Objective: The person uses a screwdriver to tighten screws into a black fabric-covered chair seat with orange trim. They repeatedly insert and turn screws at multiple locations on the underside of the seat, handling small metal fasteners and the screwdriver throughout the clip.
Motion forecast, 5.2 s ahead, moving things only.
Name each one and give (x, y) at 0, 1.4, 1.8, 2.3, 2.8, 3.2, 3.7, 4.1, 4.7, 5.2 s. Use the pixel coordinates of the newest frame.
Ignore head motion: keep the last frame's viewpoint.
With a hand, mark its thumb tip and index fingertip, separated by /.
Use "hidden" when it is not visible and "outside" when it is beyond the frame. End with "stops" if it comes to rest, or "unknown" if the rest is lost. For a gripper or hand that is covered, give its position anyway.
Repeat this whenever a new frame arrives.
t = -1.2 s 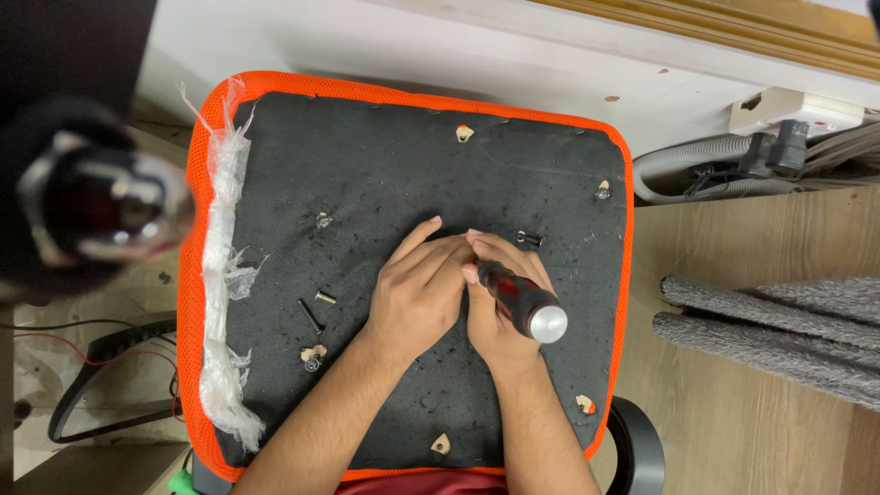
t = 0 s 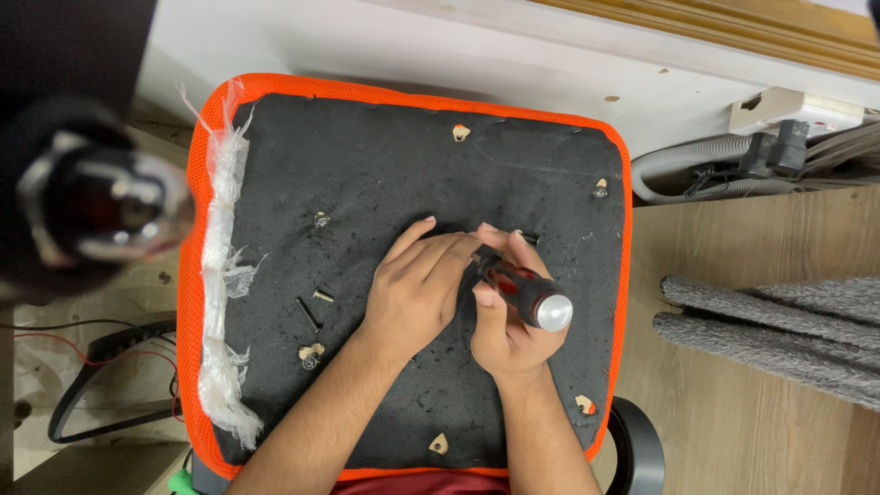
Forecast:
red and black screwdriver: (520, 286) (506, 298) (529, 298) (494, 304) (506, 294) (517, 287) (512, 300) (529, 289) (482, 295) (526, 295)
right hand: (479, 282)/(509, 241) (443, 273)/(468, 254) (451, 255)/(474, 251) (444, 256)/(458, 250) (450, 255)/(462, 248) (456, 254)/(470, 245) (445, 257)/(463, 251) (457, 252)/(471, 250) (448, 258)/(461, 252) (449, 251)/(471, 245)

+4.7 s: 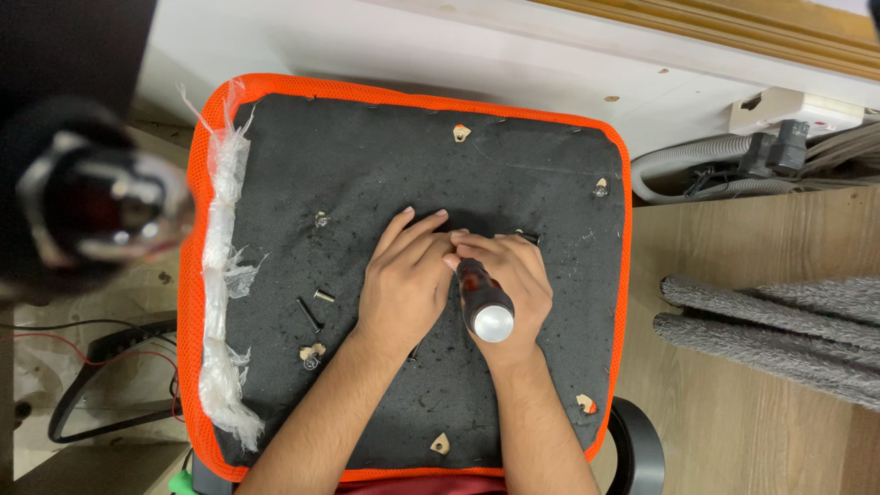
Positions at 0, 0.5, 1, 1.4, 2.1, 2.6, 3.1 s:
red and black screwdriver: (481, 294) (525, 294) (499, 295) (501, 290) (512, 289) (512, 279) (499, 277)

